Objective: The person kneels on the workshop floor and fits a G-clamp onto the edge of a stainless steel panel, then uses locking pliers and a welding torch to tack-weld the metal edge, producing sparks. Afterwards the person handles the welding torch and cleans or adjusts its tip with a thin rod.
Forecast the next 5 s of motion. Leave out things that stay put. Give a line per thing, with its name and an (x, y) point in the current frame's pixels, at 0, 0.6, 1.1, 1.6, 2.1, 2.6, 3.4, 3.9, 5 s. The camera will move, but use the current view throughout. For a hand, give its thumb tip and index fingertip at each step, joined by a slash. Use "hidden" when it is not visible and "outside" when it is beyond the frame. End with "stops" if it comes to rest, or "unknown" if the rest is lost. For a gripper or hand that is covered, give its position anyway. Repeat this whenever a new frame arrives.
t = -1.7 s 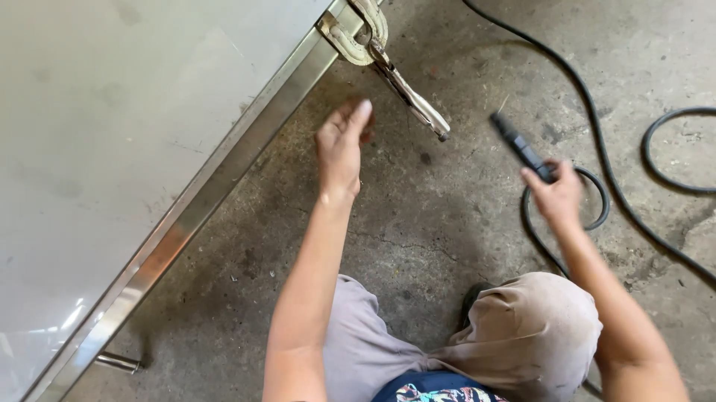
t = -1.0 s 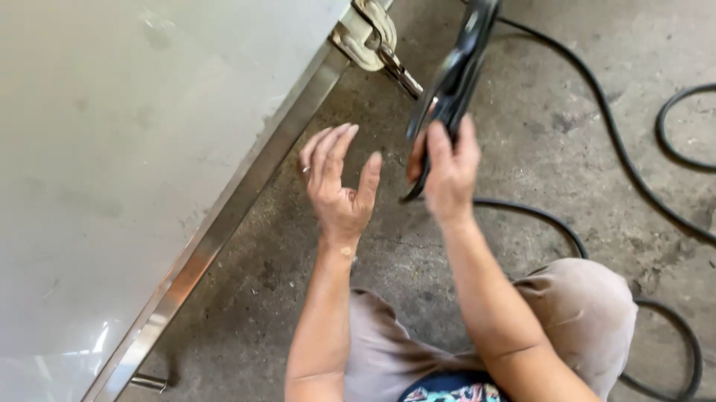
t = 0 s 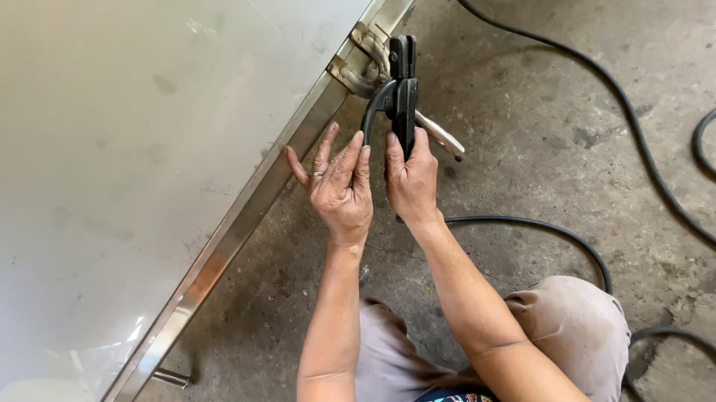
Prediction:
black welding electrode holder: (402, 103) (396, 101) (393, 101) (398, 98) (401, 101) (399, 99) (401, 99) (401, 113) (388, 111)
left hand: (369, 151)/(366, 137) (365, 148)/(361, 137) (363, 149)/(359, 135) (366, 148)/(361, 134) (367, 148)/(363, 134) (366, 147)/(362, 133) (367, 144)/(361, 131) (366, 163)/(359, 145) (354, 154)/(348, 141)

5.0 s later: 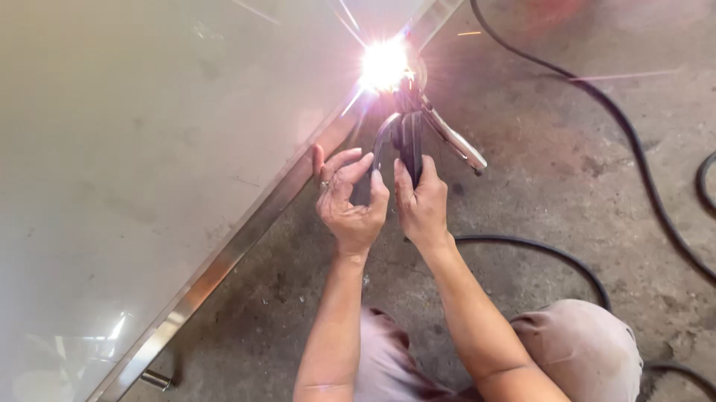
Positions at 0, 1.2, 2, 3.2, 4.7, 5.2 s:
black welding electrode holder: (411, 134) (414, 146) (405, 145) (483, 188) (485, 219) (485, 219)
locking pliers clamp with U-shaped jaws: (426, 107) (426, 107) (426, 107) (426, 107) (380, 104) (381, 114)
left hand: (375, 173)/(371, 160) (377, 181)/(374, 169) (374, 176)/(373, 166) (420, 171)/(414, 174) (463, 144)/(465, 148) (467, 146)/(469, 142)
right hand: (399, 163)/(403, 166) (400, 173)/(406, 174) (394, 174)/(400, 176) (478, 179)/(478, 188) (412, 113)/(437, 122) (430, 129)/(430, 112)

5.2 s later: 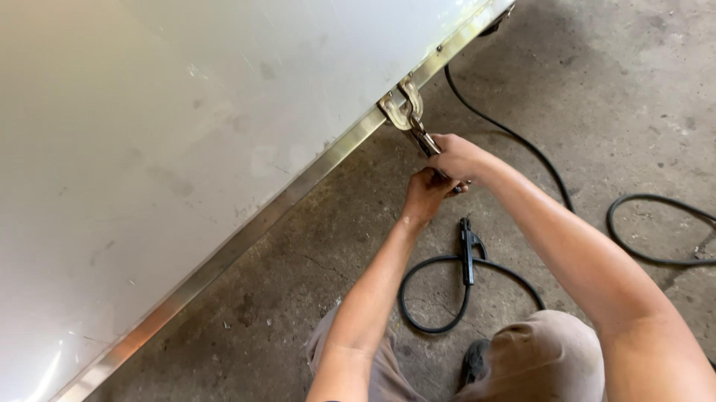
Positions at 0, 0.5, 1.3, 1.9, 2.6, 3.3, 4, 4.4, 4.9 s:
locking pliers clamp with U-shaped jaws: (418, 131) (393, 162) (397, 159) stops
left hand: (458, 177)/(459, 174) (431, 203)/(433, 203) (432, 203)/(436, 207) (430, 200)/(432, 197) (406, 191)/(413, 198) (434, 203)/(440, 196) (448, 205)/(448, 203) (448, 207)/(446, 207) (448, 203)/(451, 198)
right hand: (428, 160)/(428, 146) (416, 198)/(392, 175) (457, 154)/(448, 158) (407, 193)/(407, 194) (412, 186)/(417, 191) (406, 181)/(412, 188) (400, 181)/(396, 178) (394, 181)/(398, 183) (403, 187)/(393, 174)

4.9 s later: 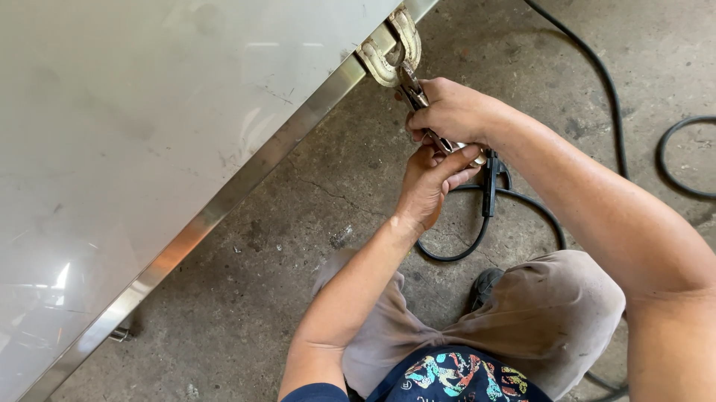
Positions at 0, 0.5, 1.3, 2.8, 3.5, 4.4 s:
black welding electrode holder: (490, 182) (490, 182) (490, 182) (507, 102) (429, 101) (419, 89)
locking pliers clamp with U-shaped jaws: (412, 88) (402, 99) (407, 97) (429, 102) (441, 84) (441, 84)
left hand: (468, 152)/(471, 142) (474, 160)/(467, 148) (457, 159)/(458, 153) (415, 133)/(399, 110) (412, 145)/(410, 125) (406, 135)/(405, 114)
right hand: (411, 125)/(400, 105) (397, 122)/(396, 121) (396, 132)/(426, 130) (493, 137)/(477, 122) (428, 131)/(413, 132) (419, 120)/(406, 126)

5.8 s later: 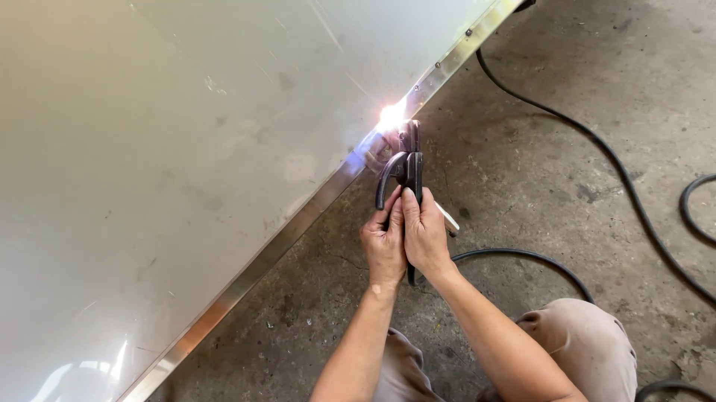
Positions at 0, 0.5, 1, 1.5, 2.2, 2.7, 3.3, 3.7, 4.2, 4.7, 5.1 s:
black welding electrode holder: (412, 173) (412, 169) (386, 179) (385, 182) (384, 182) (392, 185) (363, 195) (355, 196) (360, 193) stops
left hand: (400, 203)/(400, 189) (398, 205)/(401, 194) (364, 220)/(384, 201) (360, 217)/(381, 202) (358, 215)/(379, 199) (364, 217)/(385, 204) (358, 221)/(373, 221) (357, 222)/(372, 228) (357, 221)/(370, 228) (355, 218)/(367, 225) (350, 216)/(364, 222)
right hand: (407, 192)/(402, 200) (409, 195)/(401, 200) (397, 207)/(394, 207) (392, 206)/(392, 209) (391, 206)/(391, 212) (398, 210)/(394, 207) (384, 218)/(380, 219) (383, 217)/(384, 219) (381, 217)/(382, 218) (380, 213)/(379, 214) (377, 212)/(373, 212)

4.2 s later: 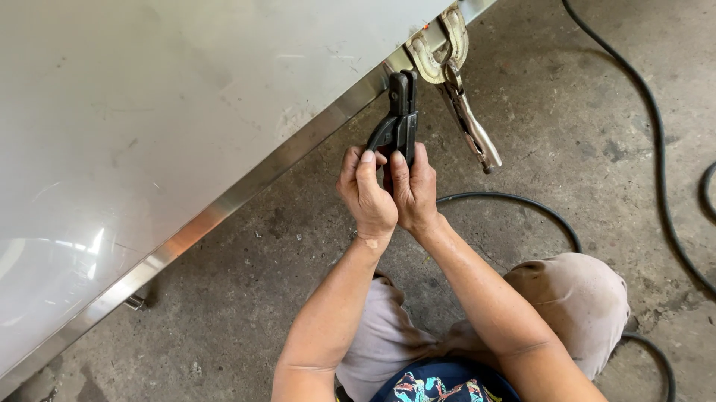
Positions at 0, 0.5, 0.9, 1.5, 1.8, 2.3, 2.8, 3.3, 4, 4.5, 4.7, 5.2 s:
black welding electrode holder: (403, 127) (408, 127) (406, 127) (409, 130) (416, 136) (377, 184) (335, 194) (324, 223) stops
locking pliers clamp with U-shaped jaws: (456, 89) (456, 89) (456, 89) (456, 89) (456, 89) (456, 89) (456, 89) (447, 85) (444, 89) (443, 99) (441, 106) (408, 140)
left hand: (368, 156)/(381, 166) (366, 153)/(379, 162) (361, 148)/(376, 158) (366, 153)/(379, 164) (362, 154)/(375, 168) (330, 161)/(348, 174) (410, 168)/(399, 184) (436, 102)/(468, 114) (454, 97)/(470, 104) (440, 118)/(472, 115) (450, 120)/(474, 132) (388, 153)/(399, 152)
right hand: (395, 155)/(394, 156) (395, 150)/(392, 151) (392, 148)/(386, 148) (396, 152)/(393, 153) (399, 161)/(396, 161) (367, 200)/(377, 197) (374, 197)/(370, 205) (503, 55)/(492, 67) (448, 113)/(460, 110) (446, 122)/(467, 132) (447, 132)/(458, 129) (427, 164)/(417, 148)

